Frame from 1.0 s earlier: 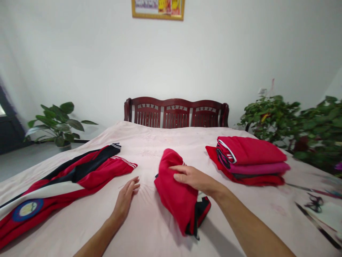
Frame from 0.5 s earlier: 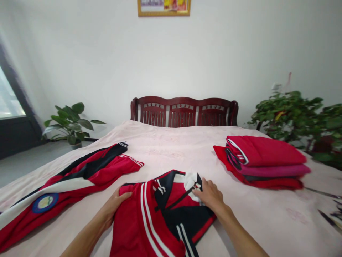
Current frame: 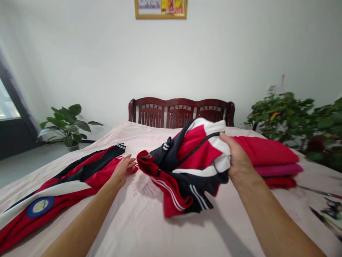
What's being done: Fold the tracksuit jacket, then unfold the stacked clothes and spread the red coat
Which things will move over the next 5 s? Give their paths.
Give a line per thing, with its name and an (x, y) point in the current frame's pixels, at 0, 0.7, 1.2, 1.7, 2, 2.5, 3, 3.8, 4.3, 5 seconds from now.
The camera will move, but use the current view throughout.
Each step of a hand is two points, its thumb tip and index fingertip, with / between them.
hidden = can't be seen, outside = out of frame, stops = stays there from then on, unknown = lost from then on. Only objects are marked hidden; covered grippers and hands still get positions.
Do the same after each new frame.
red and navy tracksuit jacket: (184, 164) (202, 199) (124, 188) (81, 182) (74, 183) (92, 172) (76, 178) stops
red and navy tracksuit jacket: (265, 151) (265, 151) (265, 151) (265, 151) (265, 151) (265, 151) (265, 151) (262, 152) (204, 194) (166, 212)
right hand: (214, 139)/(210, 141) (161, 255)/(153, 249) (185, 236)/(174, 225) (181, 227)/(171, 216) (182, 228)/(171, 216) (181, 232)/(171, 218) (202, 206)/(193, 194) (234, 148)/(237, 144) (210, 177)/(211, 180) (188, 183)/(184, 179)

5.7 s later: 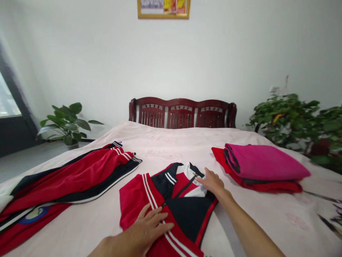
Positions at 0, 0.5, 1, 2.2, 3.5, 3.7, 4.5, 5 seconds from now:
red and navy tracksuit jacket: (168, 207) (180, 189) (209, 160) (70, 184) (85, 171) stops
magenta and black jacket: (265, 161) (265, 161) (265, 161) (265, 161) (265, 161) (265, 161) (264, 162) (206, 184)
left hand: outside/(177, 224) (166, 246)/(178, 235) (165, 183)/(182, 193) (60, 199)/(73, 182) (129, 185)/(133, 177) (142, 193)/(141, 182) stops
right hand: (198, 178)/(205, 170) (202, 133)/(200, 138) (190, 157)/(188, 158) (197, 205)/(194, 206) (203, 202)/(200, 199) (226, 190)/(230, 189) (226, 159)/(223, 156) (211, 169)/(213, 166)

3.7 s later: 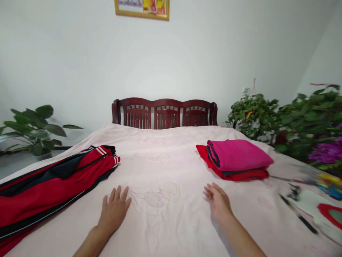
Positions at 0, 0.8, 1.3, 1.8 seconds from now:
magenta and black jacket: (239, 154) (235, 158) (188, 185) (184, 186)
right hand: (208, 184)/(211, 183) (208, 155)/(205, 153) (195, 166)/(196, 163) (190, 173)/(190, 172)

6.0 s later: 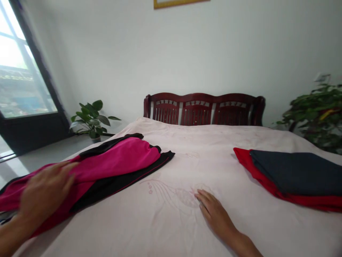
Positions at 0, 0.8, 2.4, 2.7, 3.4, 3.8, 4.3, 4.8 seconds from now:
magenta and black jacket: (94, 170) (119, 159) (107, 170) stops
dark navy jacket with teal panels: (299, 172) (299, 172) hidden (318, 168) (225, 193) (219, 192) (220, 190) (207, 206)
left hand: (71, 181)/(75, 171) (150, 164)/(150, 159) (168, 195)/(167, 183) (168, 194)/(167, 183) (167, 188)/(167, 178) (171, 191)/(169, 179) (169, 163)/(168, 155) (207, 184)/(209, 171)

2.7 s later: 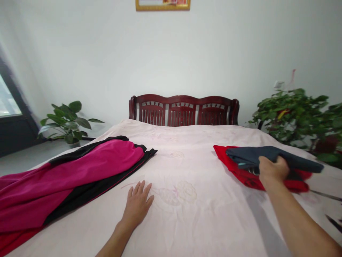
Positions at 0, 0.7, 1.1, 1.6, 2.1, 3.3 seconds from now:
dark navy jacket with teal panels: (270, 158) (198, 187) (196, 187) (192, 184) (184, 201) (177, 134)
left hand: (150, 195)/(150, 184) (149, 189)/(150, 179) (152, 192)/(152, 180) (148, 163)/(148, 156) (187, 180)/(189, 168) (145, 101)/(145, 98)
right hand: (256, 152)/(261, 148) (196, 204)/(191, 198) (220, 190)/(226, 181) (170, 200)/(159, 203) outside (229, 96)/(223, 99)

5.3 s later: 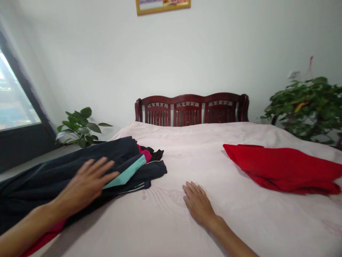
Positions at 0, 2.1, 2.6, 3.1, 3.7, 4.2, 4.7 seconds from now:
dark navy jacket with teal panels: (75, 177) (97, 168) stops
red buttoned coat: (283, 168) (284, 154) (226, 203) (224, 203) (213, 195) (204, 193) (200, 190)
left hand: (116, 190)/(127, 182) (165, 191)/(166, 182) (158, 186)/(162, 184) (185, 198)/(185, 206) (172, 168)/(165, 164) (162, 185)/(166, 173) (163, 198)/(165, 185)
right hand: (186, 196)/(184, 187) (282, 149)/(279, 146) (227, 216)/(223, 225) (279, 208)/(271, 217) unknown

